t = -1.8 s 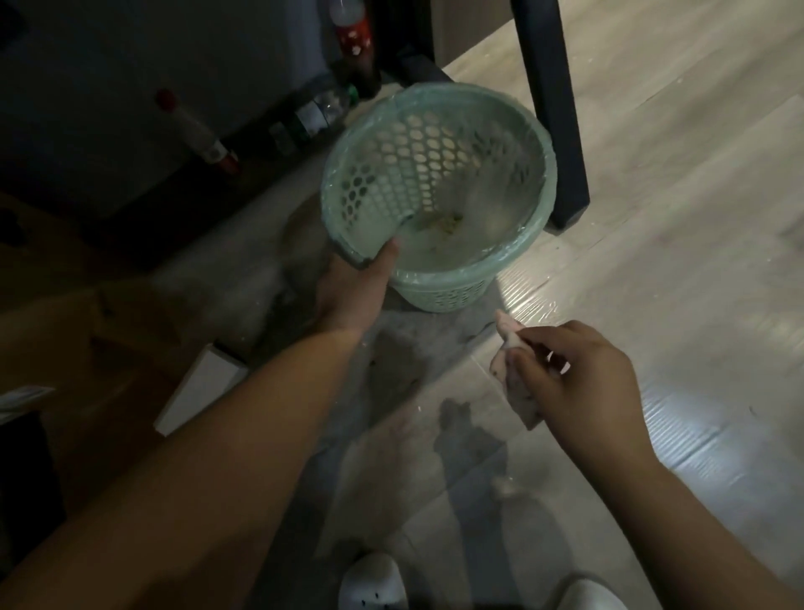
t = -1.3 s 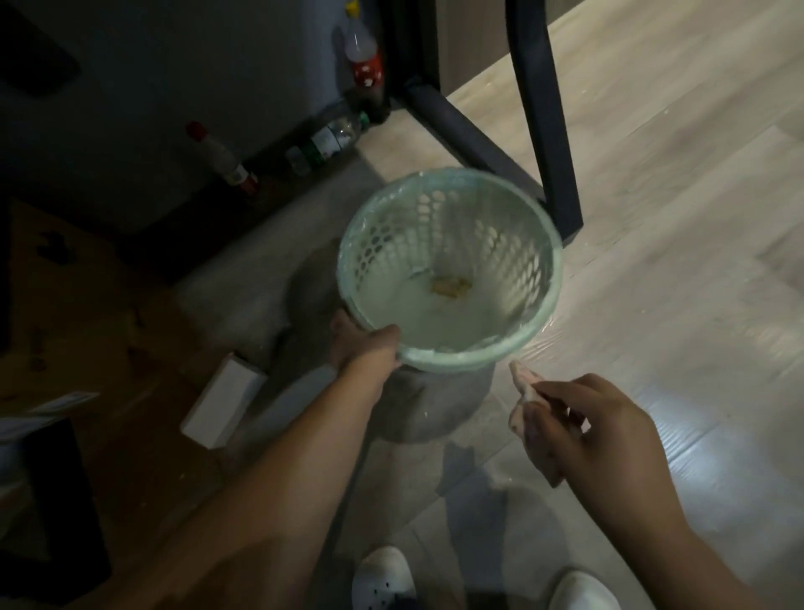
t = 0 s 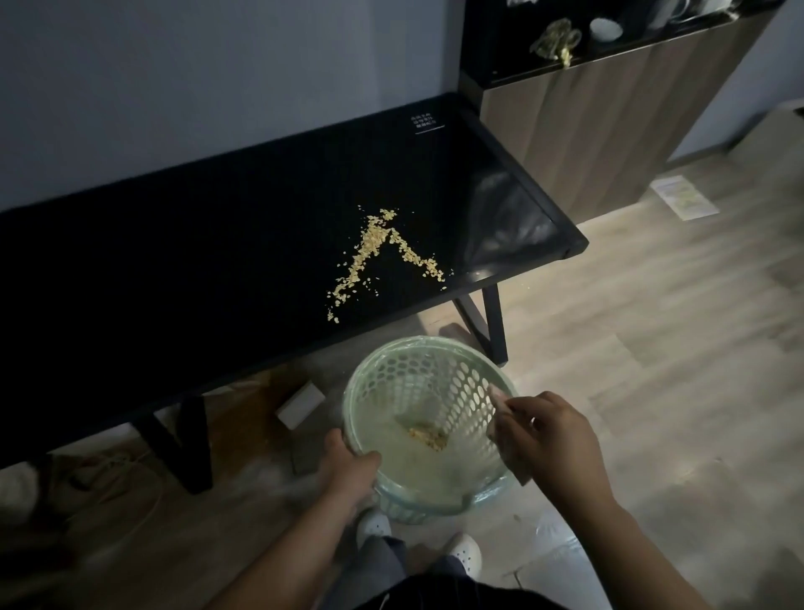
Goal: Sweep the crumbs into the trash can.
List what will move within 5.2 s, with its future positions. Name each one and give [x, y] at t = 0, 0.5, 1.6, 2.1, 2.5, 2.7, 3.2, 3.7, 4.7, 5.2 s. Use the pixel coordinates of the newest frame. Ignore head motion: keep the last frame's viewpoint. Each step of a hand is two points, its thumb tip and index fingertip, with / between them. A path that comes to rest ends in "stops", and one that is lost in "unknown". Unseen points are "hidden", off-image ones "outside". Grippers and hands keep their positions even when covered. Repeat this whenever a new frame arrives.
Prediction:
green plastic mesh trash can: [431, 425] [422, 417] [458, 351] [431, 353] [444, 345] [442, 341] [436, 334] [420, 345] [407, 356] [410, 351]
small pale pink cloth: [505, 425] [493, 399] [473, 255] [448, 289] [498, 243] [455, 263] [439, 227] [420, 285] [399, 300] [366, 196]
pile of yellow crumbs: [376, 249] [376, 249] [376, 249] [376, 249] [376, 249] [376, 249] [376, 249] [376, 249] [362, 258] [362, 271]
left hand: [380, 456]/[356, 437] [371, 441]/[351, 422] [433, 389]/[405, 386] [403, 387]/[378, 381] [411, 372]/[383, 369] [417, 364]/[389, 367] [412, 362]/[383, 365] [403, 370]/[377, 372] [390, 376]/[361, 383] [389, 379]/[359, 386]
right hand: [501, 414]/[499, 419] [495, 383]/[492, 387] [479, 253]/[473, 252] [457, 290]/[444, 284] [504, 247]/[499, 239] [464, 271]/[452, 265] [445, 228]/[436, 224] [429, 280]/[416, 280] [412, 298]/[399, 301] [371, 187]/[365, 187]

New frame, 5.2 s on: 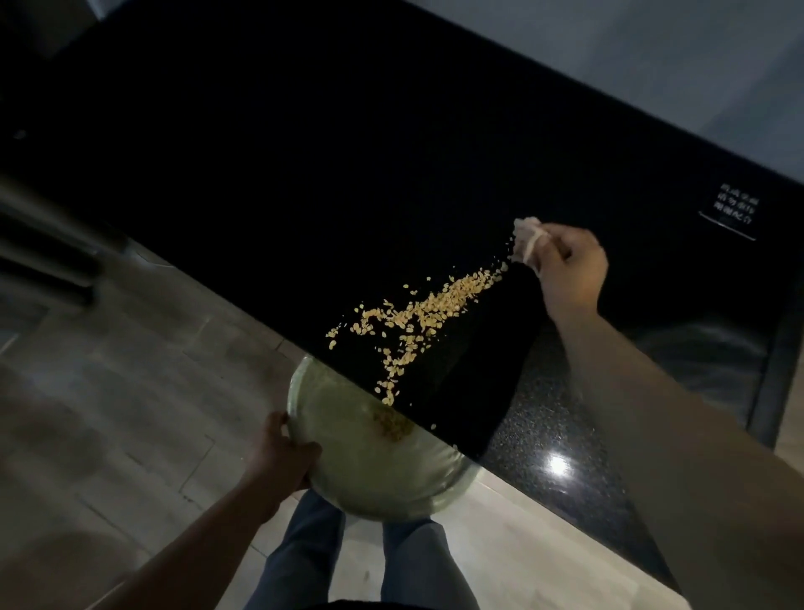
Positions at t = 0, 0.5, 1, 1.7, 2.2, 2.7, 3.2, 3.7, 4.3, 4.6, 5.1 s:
green plastic mesh trash can: [374, 443] [361, 436] [360, 453] [341, 443] [339, 440] [333, 423] [325, 425] [330, 414] [295, 409] [302, 414] [281, 411]
small pale pink cloth: [526, 240] [440, 304] [403, 402] [380, 422] [409, 366] [468, 310] [354, 356] [449, 263] [309, 360] [329, 260] [280, 410]
pile of yellow crumbs: [430, 312] [408, 328] [377, 322] [377, 322] [377, 322] [377, 322] [364, 323] [367, 321] [309, 400] [300, 406] [276, 408]
left hand: [317, 451]/[297, 415] [304, 440]/[284, 407] [308, 463]/[290, 424] [289, 455]/[279, 421] [283, 448]/[276, 411] [265, 433]/[255, 398] [272, 430]/[265, 398] [265, 422]/[255, 390] [236, 422]/[225, 389] [232, 426]/[218, 394] [213, 429]/[205, 395]
right hand: [544, 238]/[539, 228] [448, 323]/[441, 305] [421, 410]/[414, 390] [392, 437]/[387, 417] [404, 396]/[402, 376] [480, 317]/[480, 298] [359, 379]/[352, 360] [452, 269]/[450, 255] [323, 363]/[314, 351] [336, 266]/[326, 254] [296, 409]/[282, 398]

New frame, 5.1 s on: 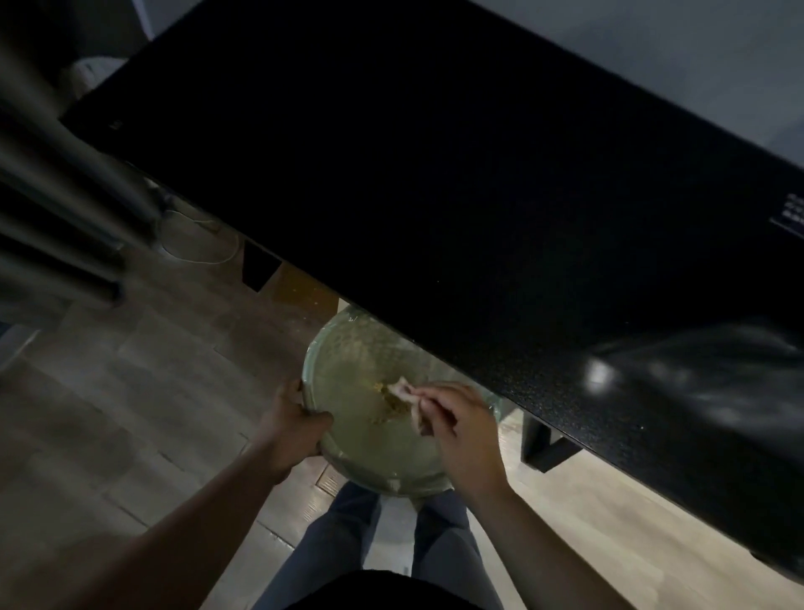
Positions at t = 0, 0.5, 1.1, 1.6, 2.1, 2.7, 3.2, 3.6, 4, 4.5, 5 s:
green plastic mesh trash can: [389, 402] [375, 393] [354, 397] [377, 421] [396, 428] [367, 420] [529, 525] [602, 553] [598, 533] [612, 578] [558, 573]
small pale pink cloth: [410, 400] [427, 258] [390, 395] [405, 375] [446, 388] [386, 407] [616, 478] [687, 415] [562, 496] [636, 567] outside
pile of yellow crumbs: [388, 400] [380, 388] [368, 395] [386, 413] [397, 420] [363, 412] [482, 486] [533, 504] [520, 502] [535, 520] [500, 528]
left hand: [328, 420]/[314, 387] [318, 412]/[299, 378] [312, 415]/[299, 383] [327, 423]/[312, 388] [336, 425]/[325, 391] [304, 429]/[293, 395] [421, 486]/[410, 446] [475, 508]/[454, 462] [478, 498]/[455, 456] [477, 524]/[464, 482] [455, 516]/[447, 476]
right hand: [424, 400]/[411, 389] [429, 282]/[419, 260] [403, 402]/[387, 389] [406, 377]/[399, 360] [451, 390]/[453, 380] [395, 407]/[393, 396] [630, 487]/[635, 481] [690, 424]/[690, 416] [571, 496]/[565, 494] [646, 570]/[650, 569] outside

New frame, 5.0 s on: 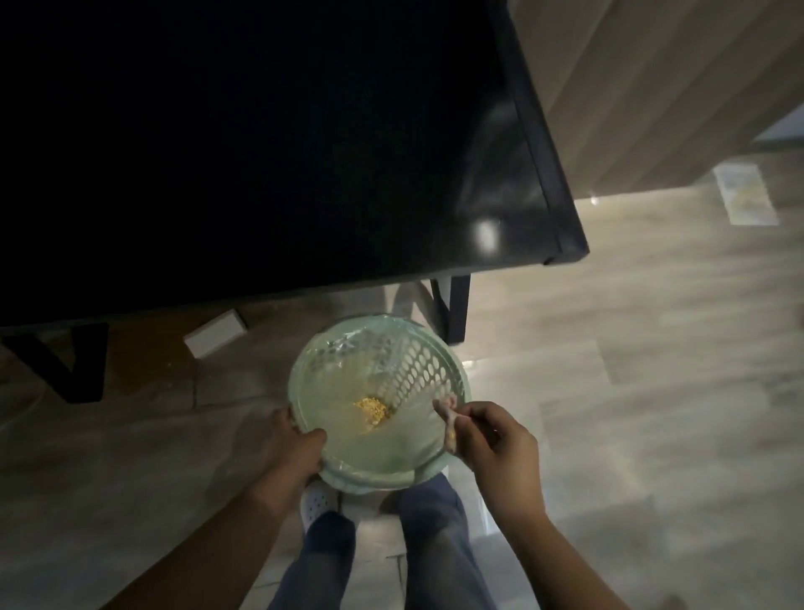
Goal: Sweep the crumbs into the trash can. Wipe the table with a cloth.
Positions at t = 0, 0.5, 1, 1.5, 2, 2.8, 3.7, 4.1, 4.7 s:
green plastic mesh trash can: [378, 402] [368, 426] [397, 396] [397, 323] [402, 299] [402, 299] [402, 299] hidden hidden
small pale pink cloth: [448, 419] [408, 459] [425, 422] [415, 375] [420, 382] [636, 496] hidden outside outside
pile of yellow crumbs: [372, 410] [362, 429] [392, 396] [396, 320] [401, 303] [401, 303] [401, 303] hidden hidden
left hand: [323, 433]/[302, 408] [325, 449]/[308, 427] [362, 414]/[346, 402] [364, 344]/[355, 337] [374, 355]/[367, 356] [516, 440]/[528, 424] unknown
right hand: [460, 420]/[453, 422] [420, 458]/[412, 454] [432, 423]/[428, 422] [422, 375]/[418, 373] [427, 382]/[424, 379] [649, 500]/[645, 510] unknown

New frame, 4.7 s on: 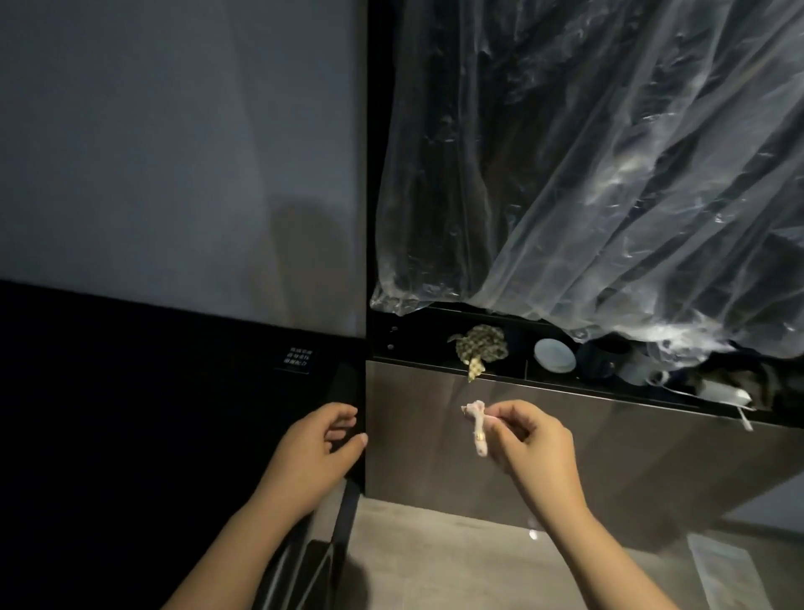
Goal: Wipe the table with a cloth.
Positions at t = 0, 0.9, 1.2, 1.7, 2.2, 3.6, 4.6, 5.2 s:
small pale pink cloth: [477, 425] [421, 354] [420, 340] stops
yellow-green checkered cloth: [480, 347] [480, 347] [480, 347] [480, 347] [444, 367] [282, 410] [333, 351] [340, 351]
left hand: [365, 435]/[362, 408] [357, 399]/[350, 383] [362, 398]/[355, 382] [387, 394]/[380, 382] [367, 400]/[363, 386] [220, 423]/[215, 406] [260, 387]/[258, 382] [263, 417]/[250, 386]
right hand: [488, 420]/[481, 424] [427, 352]/[425, 350] [416, 347]/[421, 349] [465, 370]/[471, 363] [436, 379]/[434, 378] [274, 410]/[274, 394] [326, 354]/[331, 347] [335, 349]/[339, 347]

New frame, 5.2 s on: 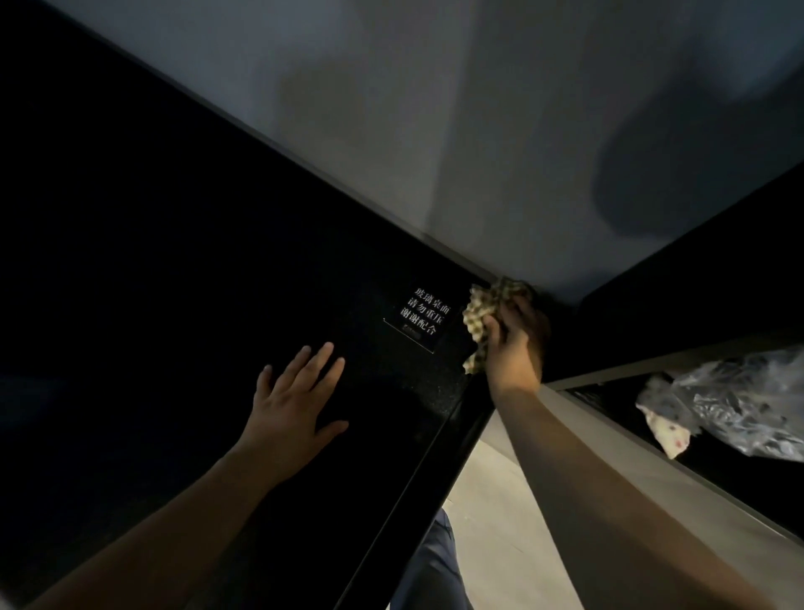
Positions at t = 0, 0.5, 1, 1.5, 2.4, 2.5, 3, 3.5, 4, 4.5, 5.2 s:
yellow-green checkered cloth: [492, 317] [467, 365] [412, 398] [443, 386] [382, 473] [414, 463] [368, 502] [383, 477] [353, 569] outside outside
left hand: [350, 417]/[340, 350] [349, 421]/[339, 355] [348, 421]/[338, 354] [348, 420]/[339, 354] [284, 530]/[277, 441] [283, 538]/[277, 447] [286, 534]/[275, 449] [289, 531]/[276, 444] outside/[193, 560] outside outside
right hand: [488, 317]/[494, 309] [472, 368]/[477, 349] [420, 398]/[419, 392] [438, 396]/[442, 384] [392, 475]/[389, 466] [418, 462]/[417, 452] [372, 503]/[367, 496] [385, 479]/[381, 475] [364, 557]/[360, 553] outside outside

